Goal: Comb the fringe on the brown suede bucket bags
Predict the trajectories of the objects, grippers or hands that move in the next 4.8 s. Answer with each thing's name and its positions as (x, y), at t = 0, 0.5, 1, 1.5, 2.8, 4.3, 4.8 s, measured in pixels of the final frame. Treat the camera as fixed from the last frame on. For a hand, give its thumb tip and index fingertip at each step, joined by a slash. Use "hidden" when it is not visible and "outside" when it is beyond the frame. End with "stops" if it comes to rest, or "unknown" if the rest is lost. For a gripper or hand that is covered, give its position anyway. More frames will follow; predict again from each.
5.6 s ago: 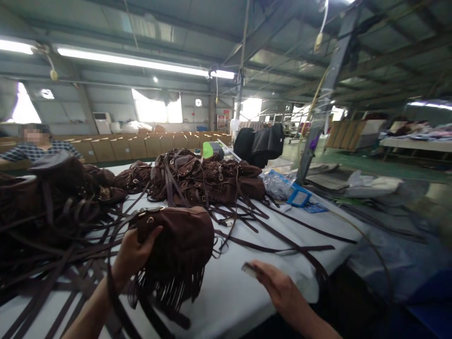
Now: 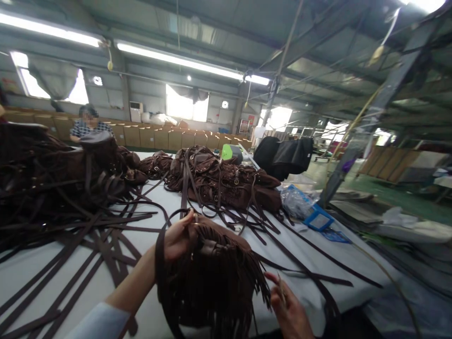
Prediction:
brown suede fringed bucket bag: (210, 281) (201, 287) (197, 283) (201, 277) (197, 303) (194, 255) (189, 243)
small white comb: (281, 290) (207, 259) (201, 254) (214, 252) hidden (217, 267) (212, 260)
left hand: (198, 212)/(206, 222) (179, 240)/(185, 251) (114, 274)/(112, 283) (200, 304)/(196, 285) (188, 261)/(186, 272) (185, 213)/(185, 223) (168, 207)/(172, 214)
right hand: (271, 289)/(264, 273) (205, 262)/(208, 247) (201, 253)/(203, 251) (213, 253)/(213, 251) (200, 273)/(184, 262) (229, 270)/(218, 257) (204, 312)/(190, 310)

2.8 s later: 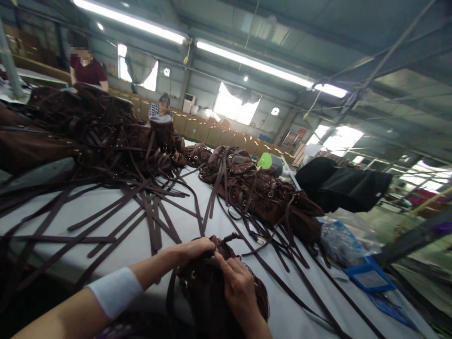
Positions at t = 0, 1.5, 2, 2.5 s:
brown suede fringed bucket bag: (220, 290) (225, 247) (221, 234) (228, 252)
small white comb: hidden (248, 268) (245, 260) (241, 253)
left hand: (219, 249)/(215, 258) (224, 206)/(222, 215) (209, 195)/(211, 203) (230, 210)/(227, 217)
right hand: (227, 266)/(215, 249) (258, 277)/(254, 259) (220, 302)/(208, 293) (255, 263)/(246, 246)

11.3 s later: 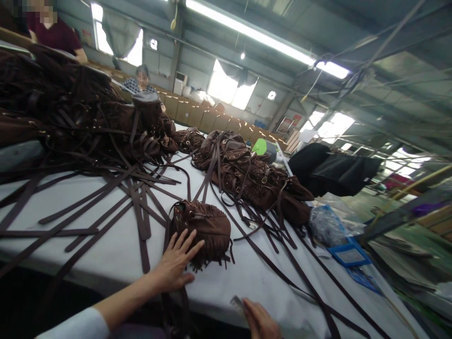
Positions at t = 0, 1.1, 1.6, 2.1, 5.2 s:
brown suede fringed bucket bag: (201, 232) (194, 233) (194, 232) (192, 230) (181, 273)
small white comb: hidden (187, 265) (207, 318) (225, 261) (267, 322)
left hand: (187, 271)/(203, 243) (193, 232)/(199, 223) (193, 229)/(201, 217) (212, 232)/(217, 227) (215, 250)/(213, 250)

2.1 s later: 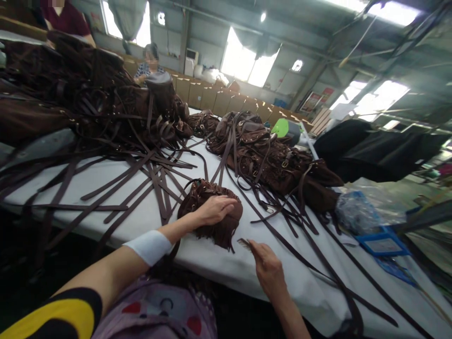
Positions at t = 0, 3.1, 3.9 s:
brown suede fringed bucket bag: (212, 213) (204, 250) outside
small white comb: (244, 243) (289, 302) outside
left hand: (231, 215)/(237, 211) (236, 231)/(234, 232) (273, 338)/outside
right hand: (253, 251)/(246, 240) (300, 319)/(301, 296) outside

